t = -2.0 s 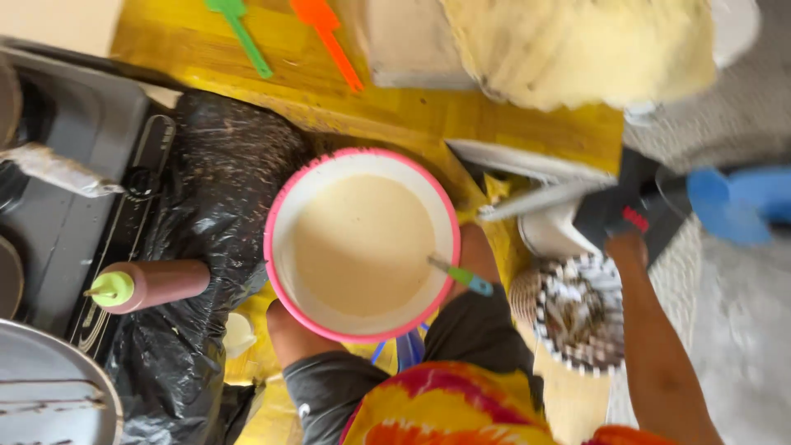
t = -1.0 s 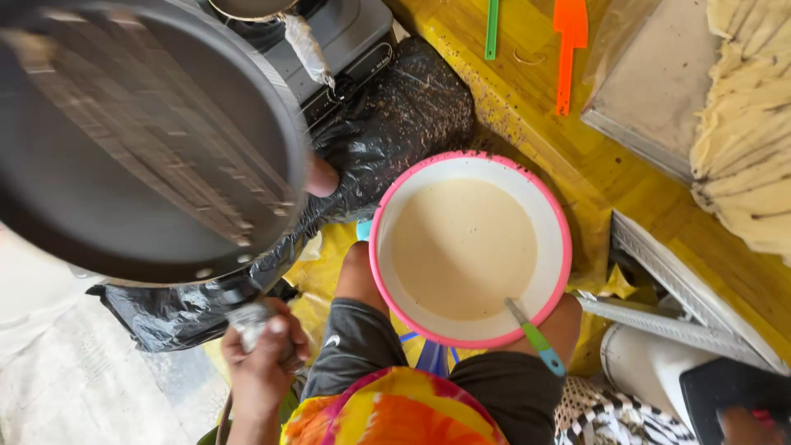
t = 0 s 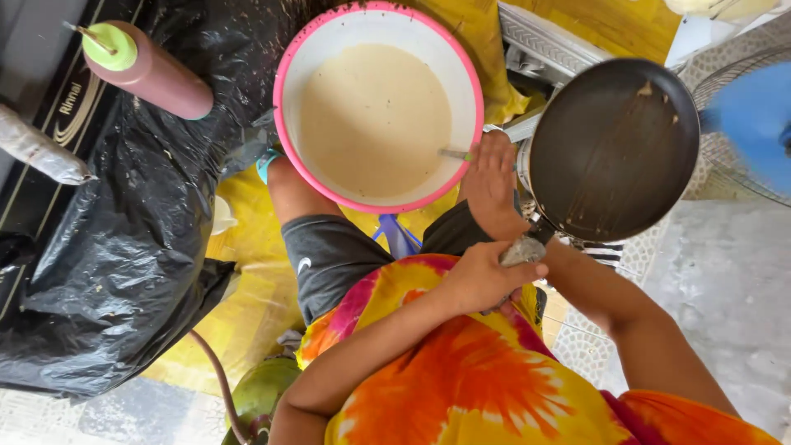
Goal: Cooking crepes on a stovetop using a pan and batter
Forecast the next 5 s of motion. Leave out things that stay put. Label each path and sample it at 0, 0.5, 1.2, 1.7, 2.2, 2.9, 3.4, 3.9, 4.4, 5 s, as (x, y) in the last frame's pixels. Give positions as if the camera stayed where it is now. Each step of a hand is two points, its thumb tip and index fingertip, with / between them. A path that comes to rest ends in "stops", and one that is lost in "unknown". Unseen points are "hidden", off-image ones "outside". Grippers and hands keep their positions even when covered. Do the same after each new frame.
black frying pan with wrapped handle: (613, 150) (556, 108) (330, 114) (343, 116) (347, 112) (311, 89) (391, 118) (406, 107) (381, 99) (384, 114)
metal ladle with green handle: (460, 155) (438, 139) (484, 153) (480, 154) (439, 129) (422, 96) (454, 104) (474, 101) (468, 154) (444, 174)
left hand: (546, 269)/(525, 280) (495, 261)/(489, 256) (323, 226)/(301, 234) (331, 218)/(304, 231) (338, 193)/(341, 213) (358, 209)/(371, 212) (371, 192)/(378, 213) (384, 221)/(385, 233) (327, 209)/(298, 208) (335, 209)/(312, 210)
right hand: (465, 160)/(462, 149) (511, 149)/(511, 160) (536, 172)/(534, 154) (534, 175)/(533, 155) (512, 156)/(499, 132) (522, 143)/(504, 118) (518, 153)/(522, 127) (534, 163)/(537, 133) (505, 177)/(511, 172) (461, 182)/(467, 157)

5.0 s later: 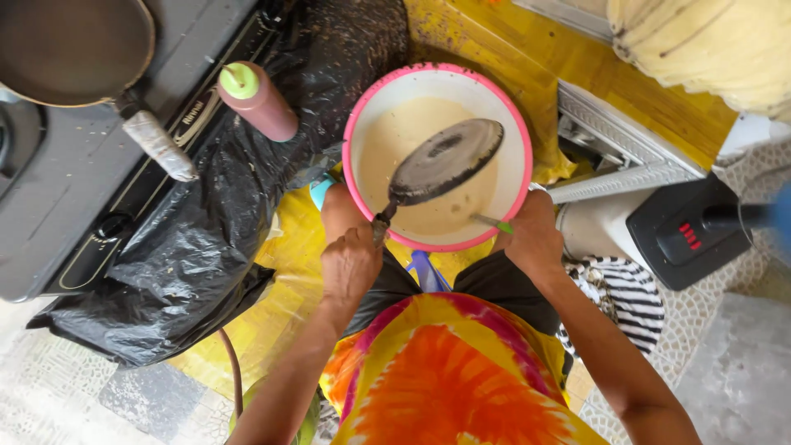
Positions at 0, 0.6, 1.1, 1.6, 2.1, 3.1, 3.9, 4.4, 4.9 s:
black frying pan with wrapped handle: (446, 161) (431, 146) (230, 40) outside outside stops
black frying pan with wrapped handle: (72, 44) (72, 44) outside outside (35, 178) (410, 152) (405, 148) (161, 204) (222, 184)
metal ladle with green handle: (489, 221) (472, 228) (472, 228) (472, 228) (472, 228) (472, 228) (472, 228) hidden hidden
squeeze bottle with green cap: (257, 101) (257, 101) (257, 101) (257, 101) (257, 101) (447, 130) (502, 199) (278, 89) (235, 106)
left hand: (383, 237)/(363, 233) (409, 230)/(407, 237) (285, 207)/(286, 206) outside/(54, 220) (269, 283)/(249, 258) (409, 261)/(398, 268) (411, 262)/(397, 272) (279, 304)/(281, 313) (308, 311)/(313, 324)
right hand: (505, 231)/(513, 209) (303, 242)/(275, 202) (1, 122)/(28, 116) (335, 159)/(315, 154) (243, 255)/(263, 287) (448, 168)/(458, 119) (465, 211)/(489, 169) (264, 113)/(281, 50) (452, 191)/(457, 174)

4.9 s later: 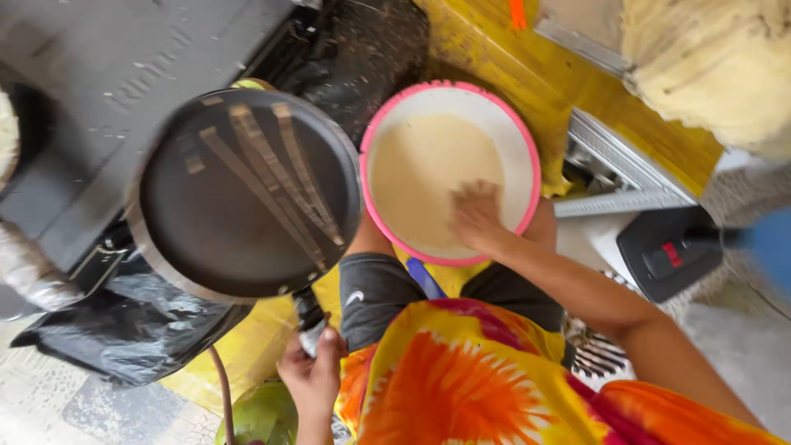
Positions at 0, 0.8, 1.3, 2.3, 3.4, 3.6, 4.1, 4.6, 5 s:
black frying pan with wrapped handle: (247, 193) (423, 151) (400, 131) (470, 177) (443, 160) (466, 166) (464, 161) (426, 150) outside
metal ladle with green handle: hidden (536, 204) (515, 152) (531, 164) (554, 179) (523, 219) (513, 237) (517, 246) (517, 246)
left hand: (330, 327)/(333, 339) (379, 230)/(351, 239) (382, 211)/(379, 228) (439, 226)/(431, 246) (406, 247)/(383, 252) (399, 239)/(380, 235) (400, 240)/(379, 225) (409, 235)/(397, 252) (372, 112)/(375, 134)
right hand: (460, 203)/(467, 187) (589, 226)/(582, 208) (567, 194)/(564, 169) (568, 214)/(578, 192) (582, 223)/(588, 207) (549, 244)/(550, 240) (527, 230)/(525, 228) (460, 143)/(454, 112) outside

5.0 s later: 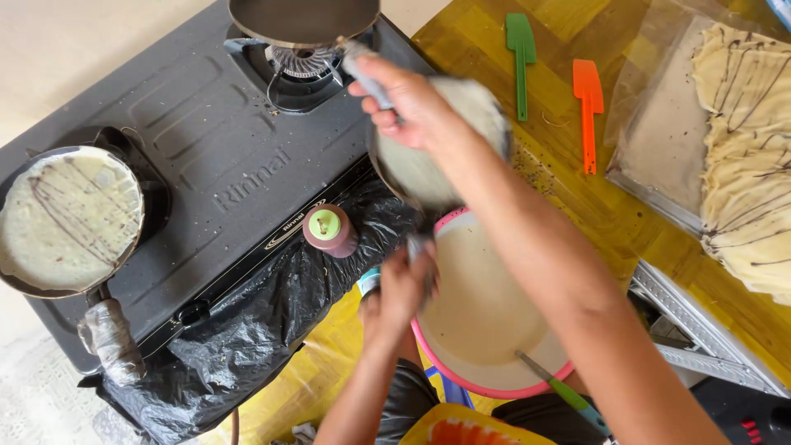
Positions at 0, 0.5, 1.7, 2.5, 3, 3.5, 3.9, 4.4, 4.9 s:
black frying pan with wrapped handle: (445, 142) (299, 50) (287, 108) stops
black frying pan with wrapped handle: (304, 17) (611, 160) (282, 374) (496, 398) (480, 390) (247, 359) (238, 400) (485, 389) (509, 380)
metal ladle with green handle: (562, 388) (562, 388) (562, 388) (562, 388) (562, 388) (562, 388) (559, 372) (554, 353) (586, 376)
squeeze bottle with green cap: (329, 230) (329, 230) (438, 249) (597, 437) (564, 379) (401, 243) (340, 235) stops
left hand: (431, 245)/(430, 263) (332, 121)/(353, 129) (337, 440)/(345, 444) (461, 433)/outside (453, 437)/outside outside outside (412, 407)/(394, 422) (415, 361)/(391, 370)
right hand: (364, 67)/(356, 82) (644, 287)/(602, 290) (434, 249)/(459, 209) (553, 434)/(579, 391) (517, 392)/(549, 347) (381, 249)/(414, 205) (405, 303)/(420, 258) (591, 366)/(590, 369) (656, 428)/(651, 395)

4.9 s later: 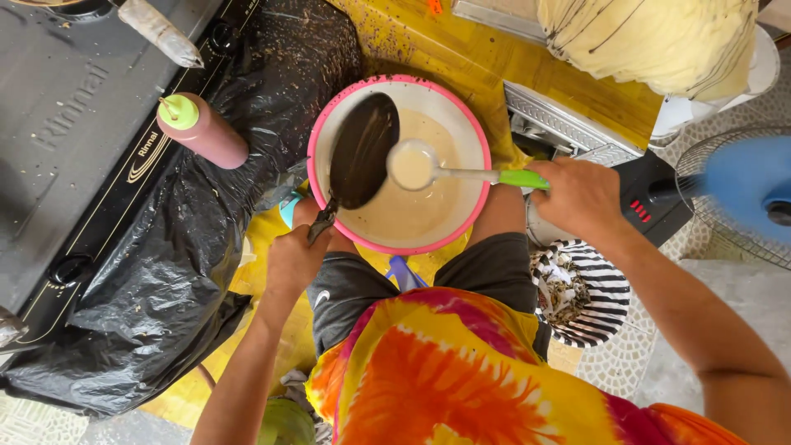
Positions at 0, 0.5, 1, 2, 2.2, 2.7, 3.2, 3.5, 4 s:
black frying pan with wrapped handle: (363, 151) (336, 136) (342, 104) (422, 144) (392, 149) (393, 170) (378, 156) (355, 162) (269, 128)
metal ladle with green handle: (472, 174) (436, 128) (434, 142) (462, 147) (485, 143) (459, 216) (455, 225) (463, 225) (477, 226)
left hand: (334, 234)/(315, 252) (323, 213)/(331, 236) (362, 208)/(374, 224) (392, 242)/(391, 261) (369, 241)/(354, 257) (342, 241)/(334, 246) (365, 235)/(345, 241) (374, 240)/(372, 255) (266, 245)/(279, 258)
right hand: (537, 193)/(529, 171) (502, 163)/(492, 141) (508, 179)/(496, 159) (518, 189)/(520, 164) (528, 186)/(534, 166) (497, 226)/(487, 219) (475, 237)/(466, 208) (391, 241)/(386, 217) outside

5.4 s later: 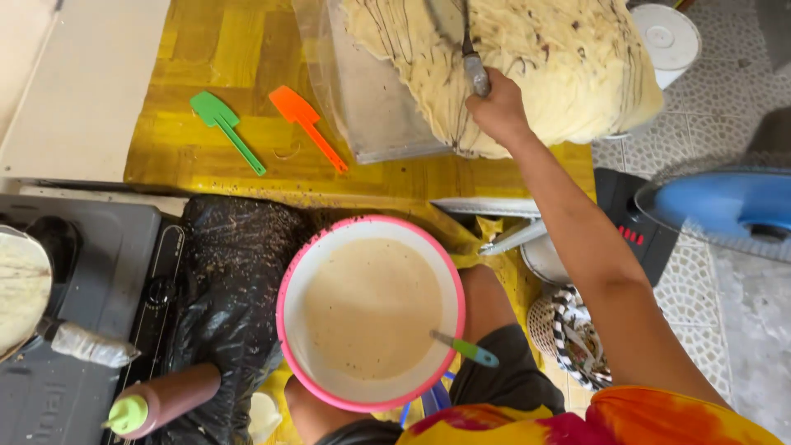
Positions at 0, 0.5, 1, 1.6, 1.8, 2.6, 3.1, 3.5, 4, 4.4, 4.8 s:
black frying pan with wrapped handle: (450, 19) (407, 30) (413, 39) outside outside (390, 341) (375, 342) outside outside (327, 347) (333, 313)
metal ladle with green handle: (462, 347) (462, 347) (462, 347) (462, 347) (462, 347) (462, 347) (462, 347) (462, 347) (455, 324) (449, 307) (454, 322)
squeeze bottle with green cap: (166, 399) (166, 399) (166, 399) (166, 399) (166, 399) (418, 355) (459, 360) (240, 381) (154, 396) stops
right hand: (469, 101)/(475, 84) (465, 80)/(459, 38) (468, 53)/(465, 20) (284, 438)/outside (210, 426)/(201, 358) (427, 384)/(416, 334) (434, 390)/(439, 326) (238, 417)/(212, 351) (358, 352)/(346, 322) (481, 296)/(483, 298) (517, 306)/(508, 290)

